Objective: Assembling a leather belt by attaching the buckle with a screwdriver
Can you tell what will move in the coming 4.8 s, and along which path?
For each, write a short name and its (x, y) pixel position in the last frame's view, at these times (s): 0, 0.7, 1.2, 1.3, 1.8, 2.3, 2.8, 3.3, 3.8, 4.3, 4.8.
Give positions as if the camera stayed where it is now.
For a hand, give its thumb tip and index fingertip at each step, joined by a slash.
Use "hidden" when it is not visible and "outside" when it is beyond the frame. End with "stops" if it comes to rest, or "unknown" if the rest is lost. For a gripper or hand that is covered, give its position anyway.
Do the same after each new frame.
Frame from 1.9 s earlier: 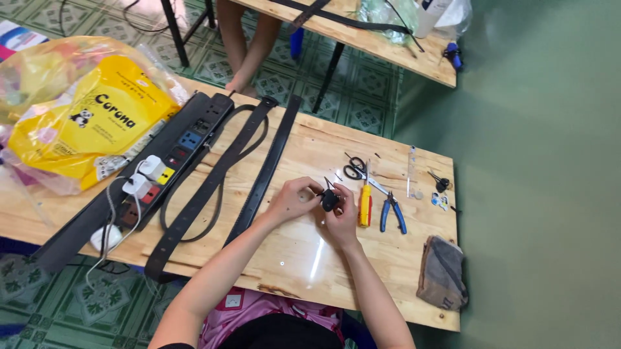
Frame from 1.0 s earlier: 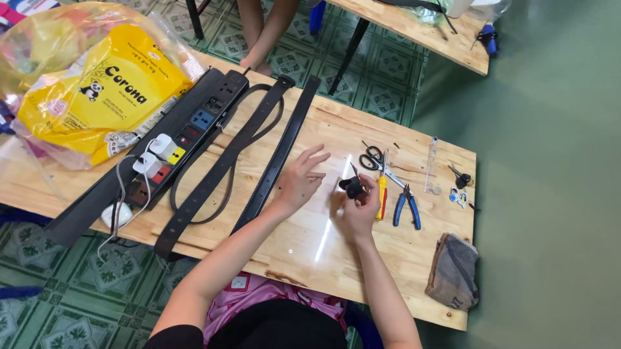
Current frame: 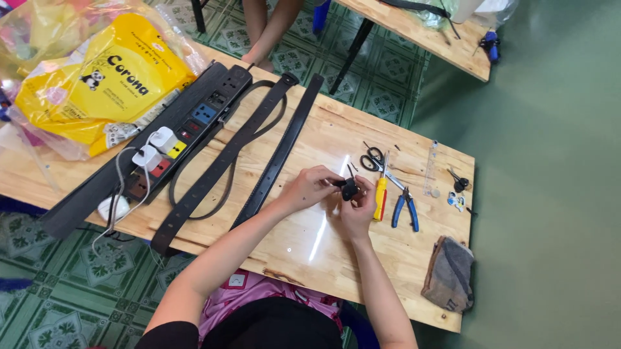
metal belt buckle with black leather tab: (349, 186) (347, 186) (350, 186) (352, 194) (348, 200) (351, 199) (355, 197) (355, 186) (343, 186) (341, 179) (343, 178)
left hand: (337, 189)/(341, 179) (339, 185)/(344, 180) (337, 174)/(338, 168) (335, 166)/(336, 160) (367, 161)/(372, 157) (370, 159)/(375, 160) (369, 162)/(374, 160) (345, 160)/(350, 150) (340, 198)/(342, 180) (330, 180)/(333, 168) (332, 183)/(335, 172)
right hand: (346, 189)/(360, 178) (346, 191)/(359, 177) (349, 191)/(361, 181) (349, 197)/(360, 191) (341, 200)/(349, 200) (344, 199)/(352, 198) (346, 197)/(354, 194) (348, 189)/(358, 187) (336, 191)/(345, 188) (337, 191)/(338, 185) (336, 188)/(338, 185)

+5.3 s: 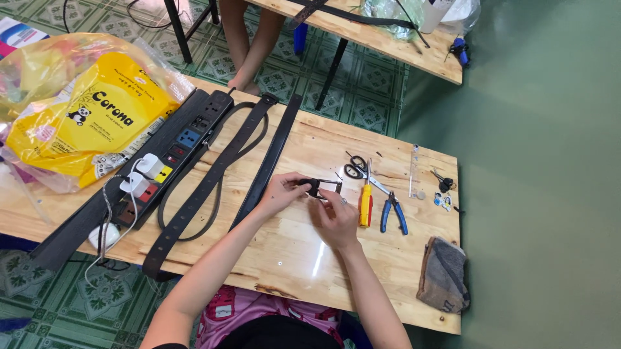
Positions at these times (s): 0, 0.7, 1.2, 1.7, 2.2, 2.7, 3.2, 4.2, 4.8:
metal belt buckle with black leather tab: (320, 187) (318, 187) (316, 188) (316, 189) (315, 192) (318, 195) (312, 187) (313, 193) (311, 196)

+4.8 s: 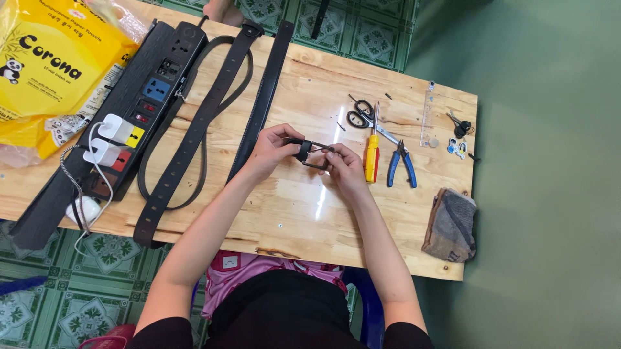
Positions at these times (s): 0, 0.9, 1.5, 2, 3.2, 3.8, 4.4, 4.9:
right hand: (329, 154)/(325, 150) (330, 151)/(326, 151) (334, 154)/(326, 145) (330, 157)/(324, 146) (324, 158)/(324, 150) (329, 152)/(327, 151) (322, 157)/(319, 157) (316, 166)/(315, 157)

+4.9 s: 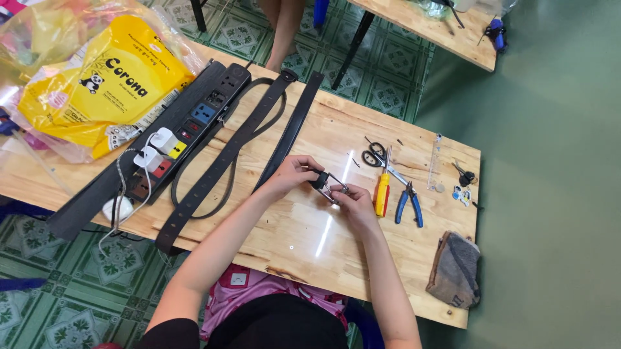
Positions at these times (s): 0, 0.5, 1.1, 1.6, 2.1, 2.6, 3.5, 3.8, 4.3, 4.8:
right hand: (332, 194)/(332, 186) (326, 196)/(330, 179) (327, 198)/(331, 180) (339, 189)/(345, 175) (346, 182)/(352, 171) (347, 182)/(350, 171) (352, 177)/(356, 173) (351, 180)/(354, 175) (348, 183)/(351, 171) (345, 187)/(350, 177)

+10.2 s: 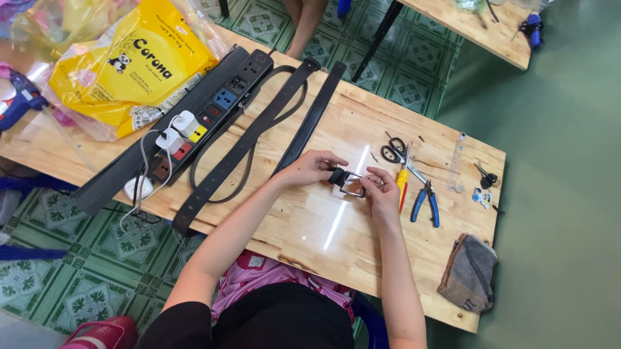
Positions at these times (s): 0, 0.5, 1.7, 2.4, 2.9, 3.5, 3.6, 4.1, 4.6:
metal belt buckle with black leather tab: (345, 180) (345, 179) (346, 181) (341, 182) (338, 188) (341, 191) (341, 197) (339, 190) (340, 188)
left hand: (333, 174)/(347, 163) (332, 171)/(346, 166) (346, 179)/(351, 166) (344, 181)/(350, 174) (339, 188)/(348, 181) (342, 196)/(352, 187) (342, 202)/(352, 194) (340, 193)/(347, 187) (342, 189)/(350, 181)
right hand: (361, 181)/(368, 170) (361, 180)/(365, 170) (357, 180)/(364, 173) (350, 183)/(356, 174) (350, 192)/(349, 184) (350, 194)/(351, 185) (346, 202)/(348, 196) (344, 193)/(346, 183) (350, 189)/(350, 181)

